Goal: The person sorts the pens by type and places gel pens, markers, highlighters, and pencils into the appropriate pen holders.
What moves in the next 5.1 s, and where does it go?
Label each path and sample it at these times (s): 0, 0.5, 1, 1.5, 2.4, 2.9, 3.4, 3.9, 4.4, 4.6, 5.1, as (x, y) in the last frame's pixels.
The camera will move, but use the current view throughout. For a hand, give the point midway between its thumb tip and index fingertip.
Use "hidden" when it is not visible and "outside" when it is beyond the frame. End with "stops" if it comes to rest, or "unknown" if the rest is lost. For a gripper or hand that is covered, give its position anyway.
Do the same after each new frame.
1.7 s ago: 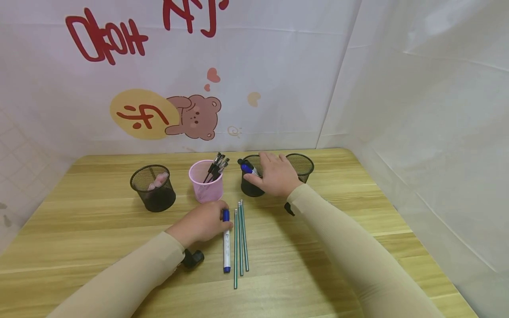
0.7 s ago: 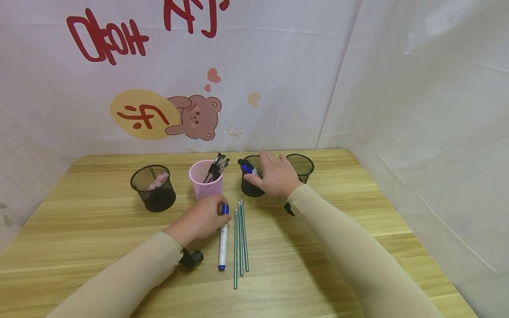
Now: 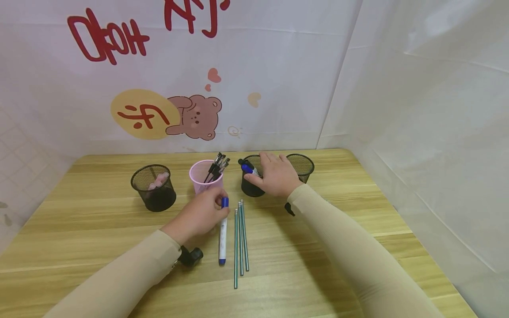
white marker with blue cap: (224, 231) (225, 224) (227, 217) (231, 205) (229, 172) (225, 159) (230, 157) (236, 162) (240, 164) (241, 165) (244, 167)
left hand: (229, 206) (228, 199) (228, 191) (227, 179) (214, 158) (206, 152) (213, 151) (222, 154) (226, 156) (227, 157) (230, 159)

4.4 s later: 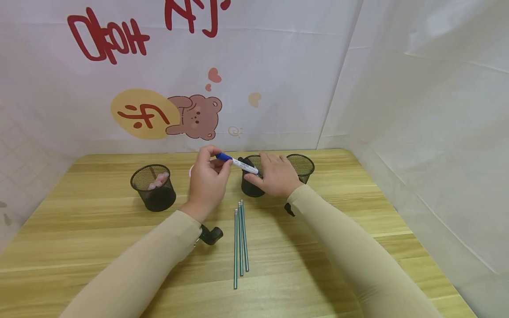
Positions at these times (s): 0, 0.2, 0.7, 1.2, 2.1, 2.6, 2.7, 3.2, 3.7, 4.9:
white marker with blue cap: (240, 164) (241, 165) (244, 167) (252, 172) stops
left hand: (226, 156) (227, 157) (230, 159) (233, 161) (242, 168) (243, 168) (242, 168) (234, 177) (231, 181) (229, 202)
right hand: (253, 165) (253, 164) (253, 164) (253, 164) (253, 164) (253, 164) (254, 164) (253, 163) (257, 159) (297, 160)

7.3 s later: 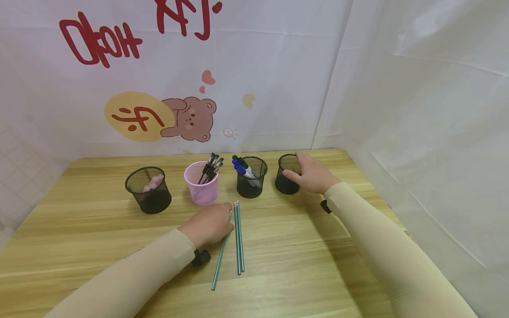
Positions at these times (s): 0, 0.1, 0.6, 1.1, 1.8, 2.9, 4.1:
green pencil: (222, 251) (220, 251) (219, 251) (218, 250) (220, 237) (240, 202) (246, 164)
left hand: (232, 219) (231, 219) (229, 219) (228, 218) (228, 199) (232, 170) (225, 143)

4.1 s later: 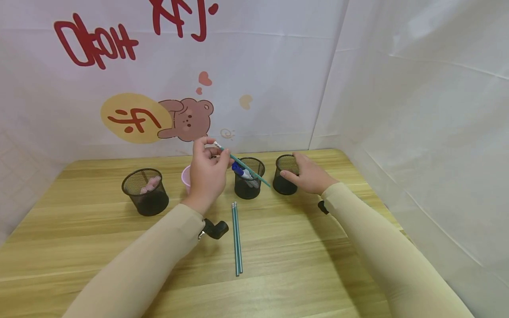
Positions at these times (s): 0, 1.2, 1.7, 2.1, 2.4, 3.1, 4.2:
green pencil: (243, 165) (264, 156) (270, 160) (274, 162) (279, 162) stops
left hand: (222, 144) (245, 141) (252, 143) (256, 145) (256, 147) (256, 163) (235, 206)

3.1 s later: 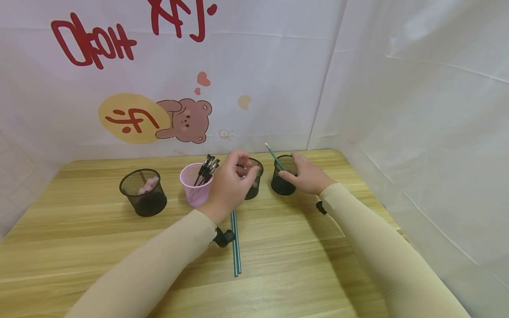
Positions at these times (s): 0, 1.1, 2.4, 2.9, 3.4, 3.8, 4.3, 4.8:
green pencil: (234, 241) (234, 241) (234, 241) (232, 240) (220, 242) stops
left hand: (255, 163) (233, 207) (235, 212) (232, 213) (226, 214) (225, 215) (226, 216) (229, 208)

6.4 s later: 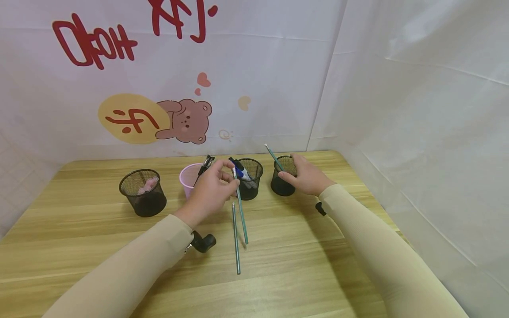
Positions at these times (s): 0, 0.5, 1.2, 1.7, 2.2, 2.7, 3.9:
green pencil: (240, 206) (244, 192) (246, 169) (248, 159) (251, 153) (257, 158) (279, 172)
left hand: (238, 174) (234, 164) (227, 150) (227, 144) (230, 141) (237, 146) (251, 156)

